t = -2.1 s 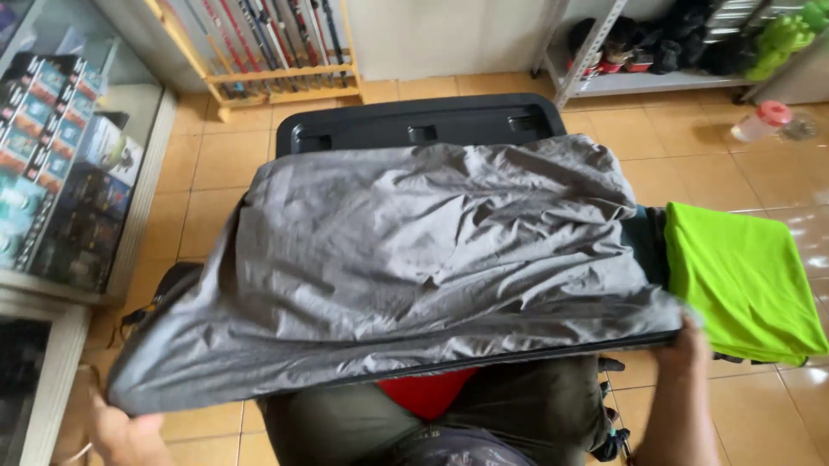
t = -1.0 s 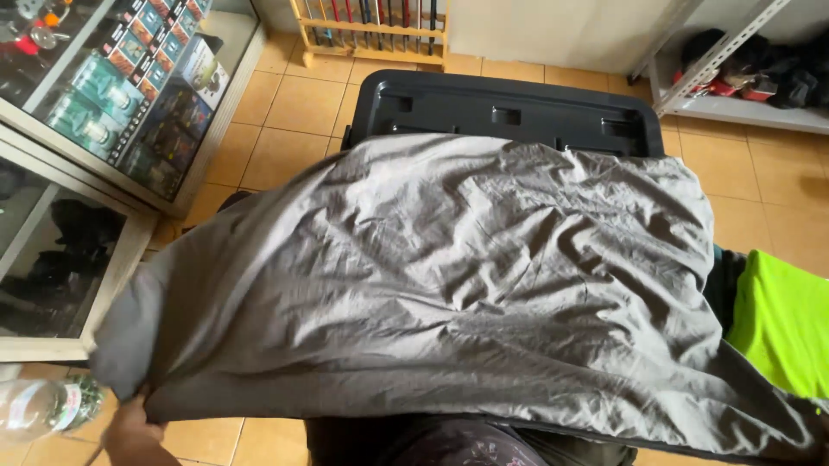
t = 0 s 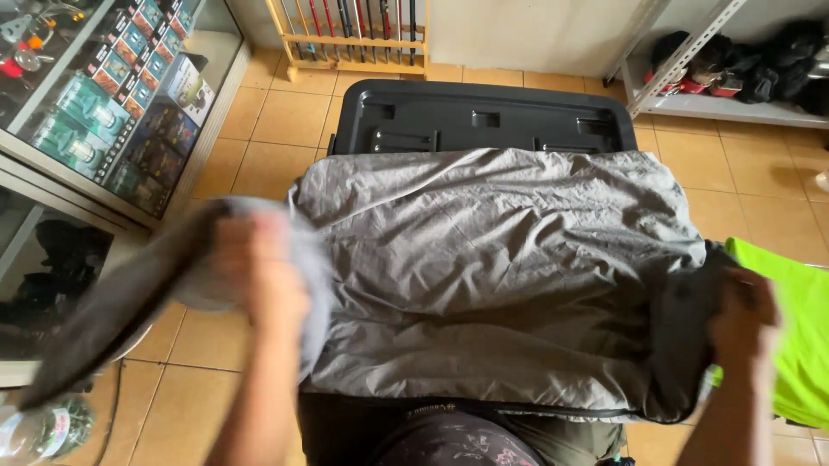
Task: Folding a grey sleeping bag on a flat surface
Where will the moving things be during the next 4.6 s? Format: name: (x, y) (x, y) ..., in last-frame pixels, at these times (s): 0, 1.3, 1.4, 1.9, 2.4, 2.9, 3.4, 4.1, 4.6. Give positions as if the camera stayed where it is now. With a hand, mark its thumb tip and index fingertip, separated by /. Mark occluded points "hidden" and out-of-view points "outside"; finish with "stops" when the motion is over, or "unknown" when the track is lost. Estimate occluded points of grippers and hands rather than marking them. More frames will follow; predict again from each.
grey sleeping bag: (473, 285) (473, 275) (474, 274) (470, 273) (520, 283) (488, 257) (498, 262) (489, 273) (487, 276)
left hand: (271, 223)/(267, 230) (472, 246)/(468, 243) (509, 287)/(502, 286) (522, 403)/(532, 374) (353, 369)/(359, 339) (174, 270)/(174, 269) (260, 330)/(246, 324) (253, 348)/(241, 345) (254, 391)/(247, 374)
right hand: (727, 295)/(730, 280) (554, 296)/(547, 287) (559, 291)/(550, 284) (594, 272)/(592, 273) outside (803, 340)/(803, 364) (763, 365)/(759, 376) (726, 403)/(719, 386) (719, 424)/(723, 420)

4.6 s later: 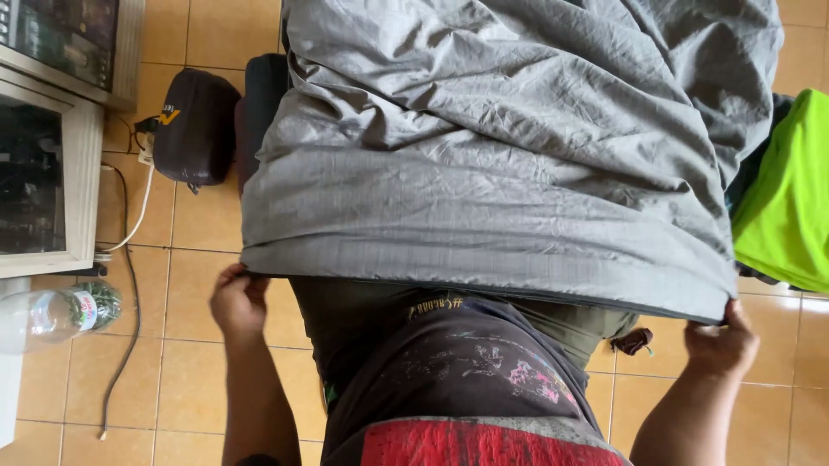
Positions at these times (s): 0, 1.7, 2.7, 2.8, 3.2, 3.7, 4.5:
grey sleeping bag: (499, 149) outside (476, 38) (475, 46) (468, 70) (462, 103) (460, 101)
left hand: (249, 282)/(238, 267) outside (244, 188)/(237, 177) (243, 195)/(237, 184) (226, 219)/(222, 191) (236, 190)/(201, 182) (377, 150)/(355, 108)
right hand: (732, 301)/(739, 298) outside (699, 187)/(698, 186) (703, 193)/(702, 188) (693, 226)/(715, 207) (707, 245)/(706, 242) (694, 128)/(720, 120)

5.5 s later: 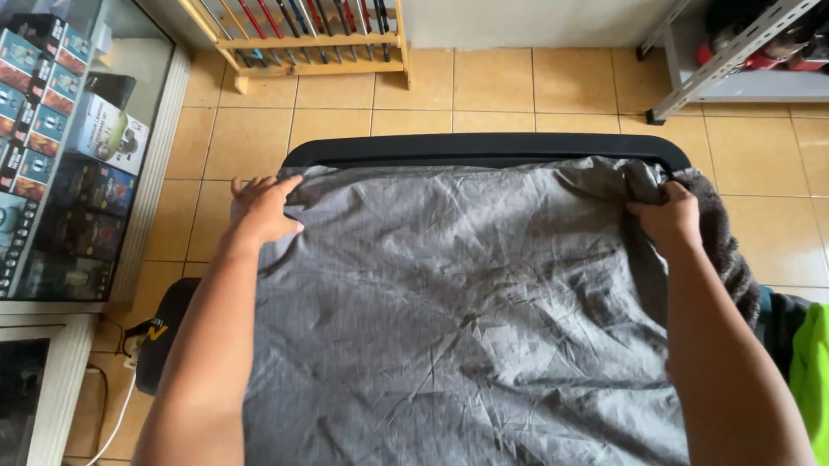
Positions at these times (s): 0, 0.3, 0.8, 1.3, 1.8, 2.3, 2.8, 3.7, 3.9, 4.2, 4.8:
grey sleeping bag: (466, 317) (462, 315) (457, 314) (451, 315) (459, 318) (457, 339) (452, 372) (435, 421) (428, 397) (448, 418) (450, 397)
left hand: (300, 231)/(300, 187) (293, 233)/(307, 201) (290, 278)/(300, 228) (216, 190)/(198, 189) (465, 311)/(444, 267) (416, 355)/(398, 313) outside outside unknown
right hand: (629, 206)/(653, 201) (659, 231)/(678, 211) (686, 244)/(692, 222) (696, 208)/(711, 225) (477, 331)/(483, 280) (519, 372)/(531, 330) outside outside outside outside outside

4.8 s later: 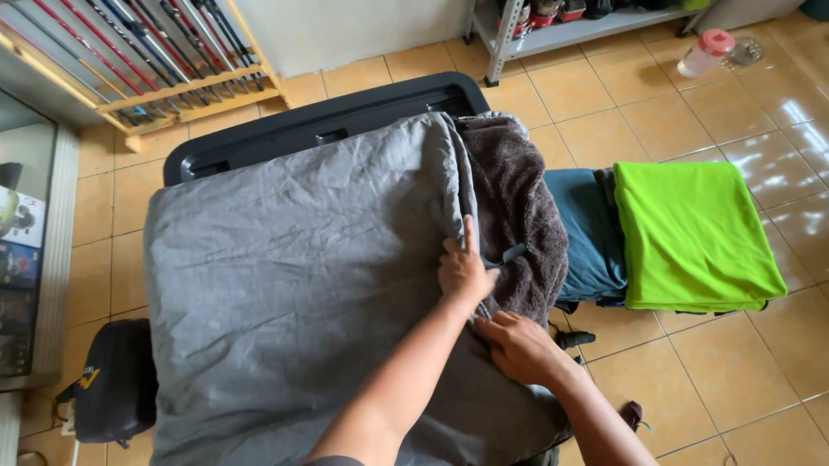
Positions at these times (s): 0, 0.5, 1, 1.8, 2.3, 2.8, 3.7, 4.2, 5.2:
grey sleeping bag: (343, 291) (348, 283) (350, 274) (342, 286) (337, 291) (341, 294) (354, 304) (343, 298) (359, 297)
left hand: (496, 269)/(461, 219) (412, 252)/(417, 249) (406, 245)/(411, 240) (397, 211)/(396, 209) (401, 198)/(402, 197) (460, 238)/(447, 216) (240, 391)/(200, 373) (264, 401)/(207, 374) (338, 282)/(316, 257)
right hand: (493, 350)/(478, 326) (569, 221)/(534, 244) (576, 204)/(581, 208) (444, 252)/(439, 233) (483, 294)/(479, 280) (538, 374)/(553, 366) (575, 399)/(564, 376) (447, 204)/(471, 191) (451, 230)/(464, 200)

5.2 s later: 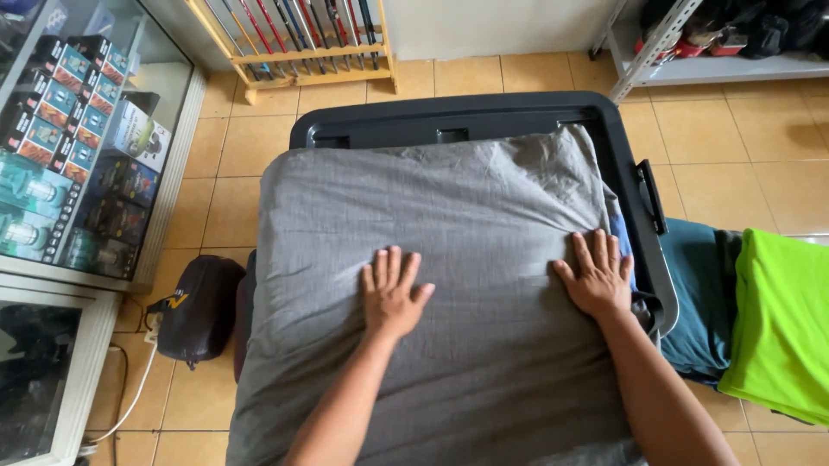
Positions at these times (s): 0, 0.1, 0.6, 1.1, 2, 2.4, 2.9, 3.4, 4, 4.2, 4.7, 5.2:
grey sleeping bag: (438, 300) (435, 298) (431, 276) (425, 272) (427, 302) (432, 314) (435, 314) (411, 347) (430, 325) (429, 326) (414, 343) (424, 283)
left hand: (430, 283)/(413, 252) (393, 268)/(374, 240) (360, 258)/(335, 233) (357, 258)/(337, 233) (426, 289)/(404, 259) (343, 345)/(325, 311) (235, 456)/(255, 448) (80, 460)/outside outside outside outside (150, 319)/(163, 302)
right hand: (553, 261)/(573, 232) (563, 262)/(582, 235) (396, 258)/(395, 217) (527, 184)/(546, 160) (519, 304)/(537, 270) (586, 344)/(604, 310) (655, 448)/(635, 449) (696, 441)/(703, 435) outside/(659, 440) outside/(620, 440) outside/(681, 435) (659, 292)/(661, 262)

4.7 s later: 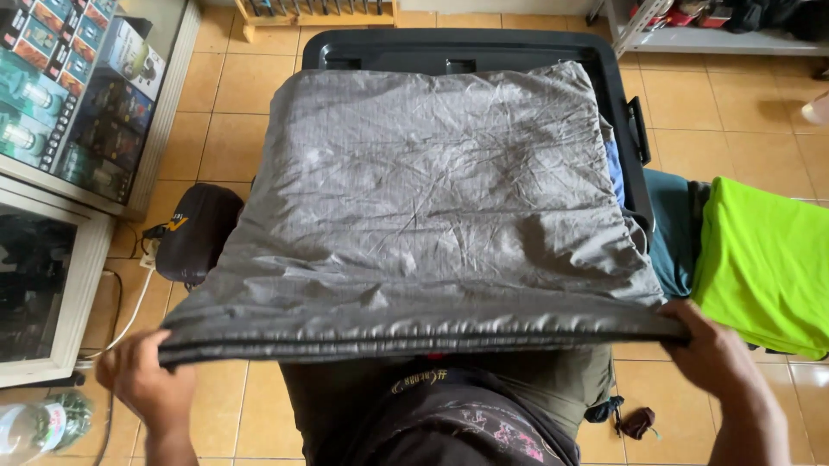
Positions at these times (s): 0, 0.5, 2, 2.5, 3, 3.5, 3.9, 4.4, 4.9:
grey sleeping bag: (434, 227) (442, 179) (438, 166) (440, 162) (443, 162) (441, 166) stops
left hand: (165, 347)/(169, 338) (178, 202)/(190, 188) (337, 171)/(330, 154) (491, 205)/(464, 172) (490, 210)/(464, 175) (486, 212)/(463, 178) (374, 207)/(355, 183) (235, 242)/(251, 255) (228, 223)/(204, 233)
right hand: (664, 343)/(658, 313) (649, 196)/(652, 171) (557, 185)/(568, 170) (536, 184)/(544, 154) (495, 208)/(509, 179) (577, 199)/(598, 177) (577, 199)/(600, 175) (594, 199)/(635, 189) (625, 205)/(650, 198)

